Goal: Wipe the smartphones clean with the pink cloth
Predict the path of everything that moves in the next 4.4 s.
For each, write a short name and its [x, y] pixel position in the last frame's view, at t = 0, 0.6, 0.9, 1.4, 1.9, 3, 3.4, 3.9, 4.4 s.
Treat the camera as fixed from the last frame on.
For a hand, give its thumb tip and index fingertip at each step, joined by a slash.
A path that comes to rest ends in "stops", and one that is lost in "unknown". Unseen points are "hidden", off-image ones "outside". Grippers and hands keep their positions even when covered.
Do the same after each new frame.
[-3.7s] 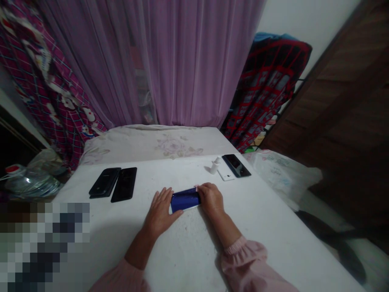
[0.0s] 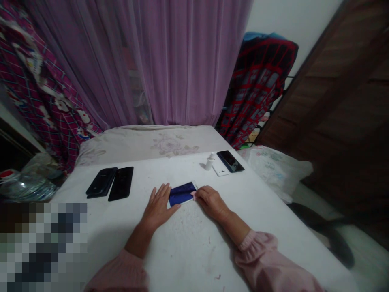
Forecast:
small pink cloth: [193, 194] [184, 198] [185, 200] [185, 197] [185, 188] [185, 184] [185, 191] stops
right hand: [195, 196]/[194, 200] [187, 201]/[183, 202] [188, 204]/[185, 203] [188, 200]/[185, 200] [188, 188]/[185, 189] [188, 184]/[185, 185] [187, 191]/[184, 192] [187, 188]/[183, 188] [188, 188]/[185, 189]

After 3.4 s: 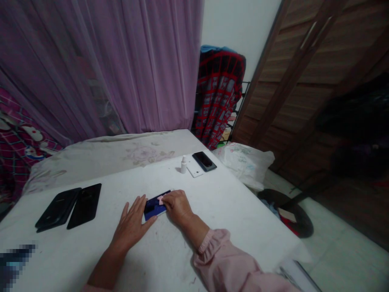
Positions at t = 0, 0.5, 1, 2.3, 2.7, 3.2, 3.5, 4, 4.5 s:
small pink cloth: [160, 200] [161, 195] [161, 197] [169, 192] [148, 200] [157, 196] [152, 199] [148, 200] [164, 196]
right hand: [161, 200]/[159, 202] [163, 196]/[158, 197] [164, 196]/[161, 197] [170, 191]/[169, 192] [151, 200]/[149, 199] [160, 195]/[157, 196] [155, 199]/[153, 198] [152, 200]/[150, 200] [166, 196]/[162, 197]

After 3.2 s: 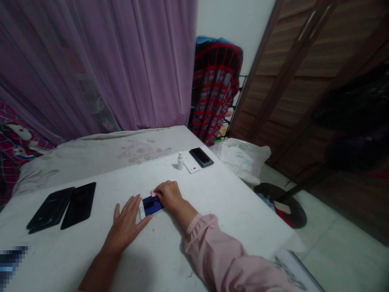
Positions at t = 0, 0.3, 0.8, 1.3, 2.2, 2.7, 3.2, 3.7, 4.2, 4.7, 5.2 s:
small pink cloth: [153, 194] [148, 197] [144, 198] [160, 193] [146, 201] [152, 198] [163, 195] [169, 192] [161, 196] [150, 207] [148, 205]
left hand: [147, 215]/[142, 199] [146, 215]/[142, 199] [148, 216]/[143, 199] [153, 219]/[145, 200] unknown
right hand: [156, 193]/[153, 194] [151, 196]/[149, 196] [148, 198]/[146, 198] [162, 193]/[158, 195] [149, 201]/[145, 201] [157, 197]/[152, 197] [165, 194]/[160, 195] [171, 192]/[167, 192] [165, 196]/[160, 197] [154, 207]/[150, 209] [152, 204]/[147, 206]

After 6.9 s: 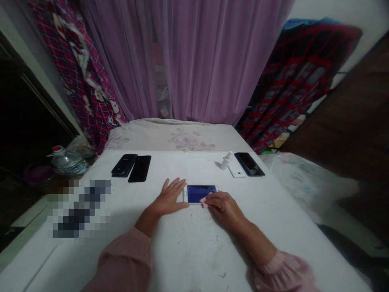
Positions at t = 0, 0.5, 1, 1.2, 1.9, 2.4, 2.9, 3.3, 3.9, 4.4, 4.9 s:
small pink cloth: [204, 201] [207, 197] [202, 196] [200, 194] [188, 187] [189, 192] [191, 198] [189, 193] [194, 194] [199, 187] [200, 187]
right hand: [207, 202]/[201, 202] [210, 198]/[205, 198] [206, 196]/[201, 197] [203, 194]/[199, 195] [193, 186]/[188, 186] [191, 193]/[187, 193] [193, 199]/[189, 199] [192, 194]/[189, 193] [196, 196]/[192, 195] [201, 189]/[199, 189] [203, 187]/[200, 187]

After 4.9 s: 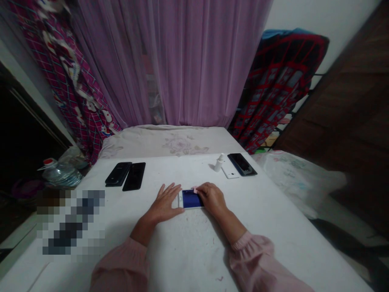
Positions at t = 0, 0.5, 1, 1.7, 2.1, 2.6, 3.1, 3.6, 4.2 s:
small pink cloth: [195, 191] [202, 190] [203, 189] [209, 194] [192, 201] [187, 203] [187, 203] [207, 191] [210, 189]
right hand: [197, 191]/[195, 191] [205, 192]/[202, 193] [206, 189]/[203, 188] [210, 195]/[207, 194] [197, 203]/[192, 201] [192, 205]/[187, 204] [192, 205]/[186, 202] [209, 192]/[205, 191] [210, 190]/[207, 190]

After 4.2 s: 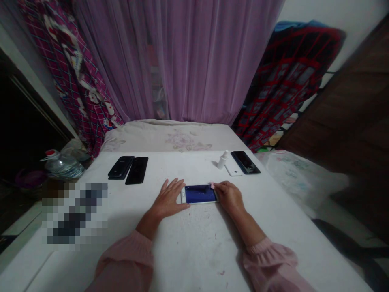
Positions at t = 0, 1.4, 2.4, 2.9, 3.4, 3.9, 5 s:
small pink cloth: [213, 186] [212, 185] [212, 185] [210, 198] [190, 188] [181, 196] [192, 203]
right hand: [213, 187]/[209, 186] [215, 187]/[211, 185] [212, 185]/[209, 184] [214, 199]/[208, 197] [192, 187]/[190, 187] [185, 196]/[180, 196] [194, 204]/[190, 207]

